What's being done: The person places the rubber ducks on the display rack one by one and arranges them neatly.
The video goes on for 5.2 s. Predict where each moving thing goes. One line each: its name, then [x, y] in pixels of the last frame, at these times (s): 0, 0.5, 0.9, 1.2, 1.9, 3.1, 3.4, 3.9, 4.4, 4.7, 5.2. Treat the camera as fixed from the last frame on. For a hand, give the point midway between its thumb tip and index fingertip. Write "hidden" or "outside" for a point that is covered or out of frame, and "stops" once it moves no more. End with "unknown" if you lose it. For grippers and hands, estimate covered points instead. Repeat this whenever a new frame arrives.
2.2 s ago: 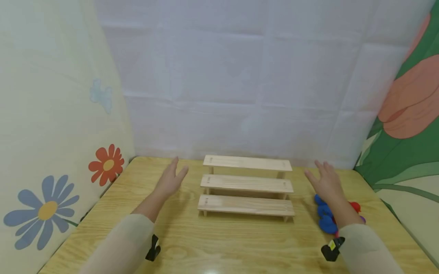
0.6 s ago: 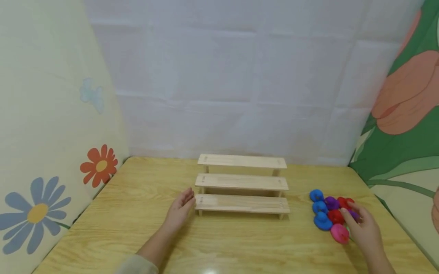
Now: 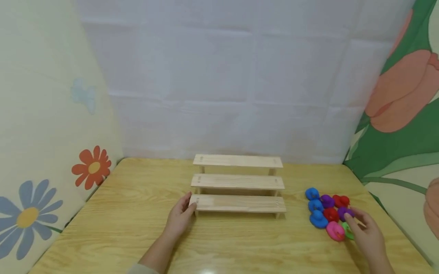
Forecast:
green rubber duck: [348, 230] [348, 230] [351, 229] [351, 228] [352, 229] [353, 222] [347, 214] [331, 199] [308, 187] [295, 181] [279, 174]
right hand: [333, 207] [336, 214] [334, 219] [333, 219] [333, 220] [336, 215] [329, 209] [314, 195] [292, 184] [280, 178] [264, 170]

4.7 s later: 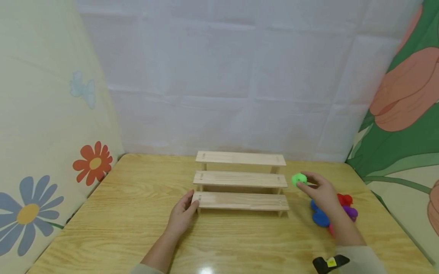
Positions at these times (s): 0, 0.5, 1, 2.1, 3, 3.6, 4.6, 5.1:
green rubber duck: [299, 180] [283, 172] [267, 164] [238, 156] [219, 156] [217, 156] stops
right hand: [284, 176] [268, 168] [253, 161] [222, 152] [203, 153] [200, 152] [200, 150] [203, 152]

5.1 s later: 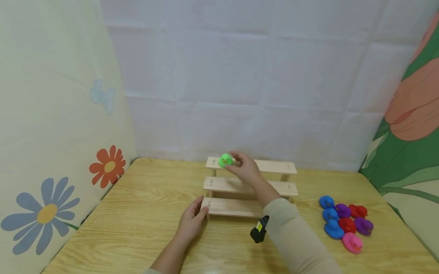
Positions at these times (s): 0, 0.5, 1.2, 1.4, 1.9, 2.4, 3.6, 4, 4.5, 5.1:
right hand: [213, 158] [223, 160] [247, 169] [255, 173] [276, 182] [295, 190] [325, 211] [332, 220] [334, 227] [330, 234]

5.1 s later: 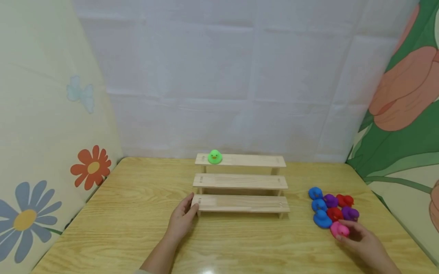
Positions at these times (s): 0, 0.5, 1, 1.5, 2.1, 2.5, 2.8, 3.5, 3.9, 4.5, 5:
pink rubber duck: [340, 230] [340, 230] [341, 229] [342, 224] [335, 212] [325, 203] [316, 196] [292, 183] [279, 174] [265, 163] [255, 159]
right hand: [319, 225] [320, 226] [321, 225] [322, 220] [316, 207] [307, 199] [299, 193] [275, 179] [263, 172] [249, 161] [238, 157]

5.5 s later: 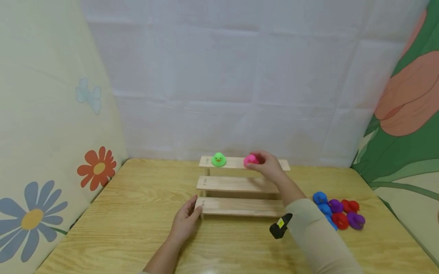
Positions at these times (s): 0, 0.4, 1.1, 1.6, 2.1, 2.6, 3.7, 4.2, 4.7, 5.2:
right hand: [234, 158] [231, 158] [231, 157] [233, 156] [243, 157] [256, 162] [297, 182] [317, 193] [331, 200] [338, 206]

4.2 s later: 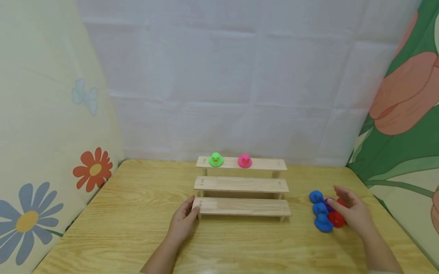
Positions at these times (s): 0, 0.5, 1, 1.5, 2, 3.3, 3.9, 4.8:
purple rubber duck: [352, 218] [352, 218] [352, 218] [352, 218] [352, 218] [351, 218] [355, 218] [347, 207]
right hand: [314, 192] [327, 199] [334, 205] [336, 208] [335, 211] [334, 211] [337, 212] [328, 203]

